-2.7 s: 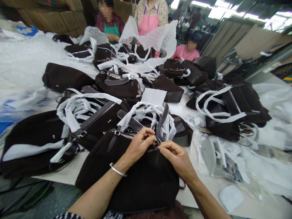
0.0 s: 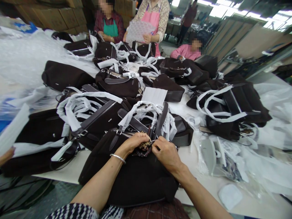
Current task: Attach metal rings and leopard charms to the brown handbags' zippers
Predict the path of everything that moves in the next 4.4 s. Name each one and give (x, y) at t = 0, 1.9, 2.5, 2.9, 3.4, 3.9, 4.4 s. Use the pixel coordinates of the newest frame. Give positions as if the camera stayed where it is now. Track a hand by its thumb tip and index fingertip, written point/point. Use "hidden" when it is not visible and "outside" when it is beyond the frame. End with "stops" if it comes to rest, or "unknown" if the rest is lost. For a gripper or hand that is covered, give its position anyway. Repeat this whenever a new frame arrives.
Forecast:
leopard charm: (144, 147) (147, 151) hidden hidden hidden hidden (150, 149)
braided strap with metal rings: (144, 154) (149, 154) (150, 147) (154, 142) (154, 141) (155, 141) (154, 143)
left hand: (150, 140)/(149, 143) (150, 144)/(151, 143) (150, 138)/(150, 136) (150, 138)/(151, 138) (156, 142)/(155, 141) (151, 135)/(152, 137) (152, 136)/(153, 140)

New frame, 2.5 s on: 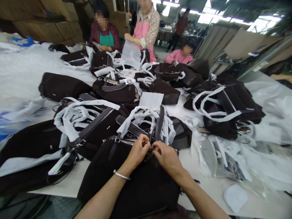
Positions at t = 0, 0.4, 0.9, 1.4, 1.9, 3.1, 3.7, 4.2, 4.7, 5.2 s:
braided strap with metal rings: (150, 152) (153, 147) (154, 146) (154, 146) (153, 149) hidden hidden hidden hidden hidden
left hand: (149, 143)/(149, 142) (149, 143)/(150, 143) (155, 147)/(154, 146) (150, 140)/(151, 142) (151, 141)/(152, 145) (152, 148)/(152, 150) (152, 149)/(153, 151) (151, 149)/(152, 152) (155, 149)/(156, 152) (150, 148)/(151, 150)
right hand: (156, 150)/(152, 147) (153, 148)/(151, 147) (155, 145)/(154, 146) (162, 145)/(159, 143) (160, 148)/(157, 147) (161, 152)/(158, 152) (162, 150)/(159, 151) stops

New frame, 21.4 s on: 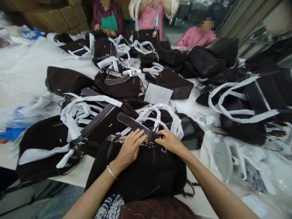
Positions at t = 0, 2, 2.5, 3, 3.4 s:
braided strap with metal rings: (191, 187) (195, 179) (183, 180) (165, 181) (166, 163)
leopard charm: (147, 140) hidden (144, 175) stops
right hand: (157, 140)/(155, 134) (207, 184)/(207, 185) unknown

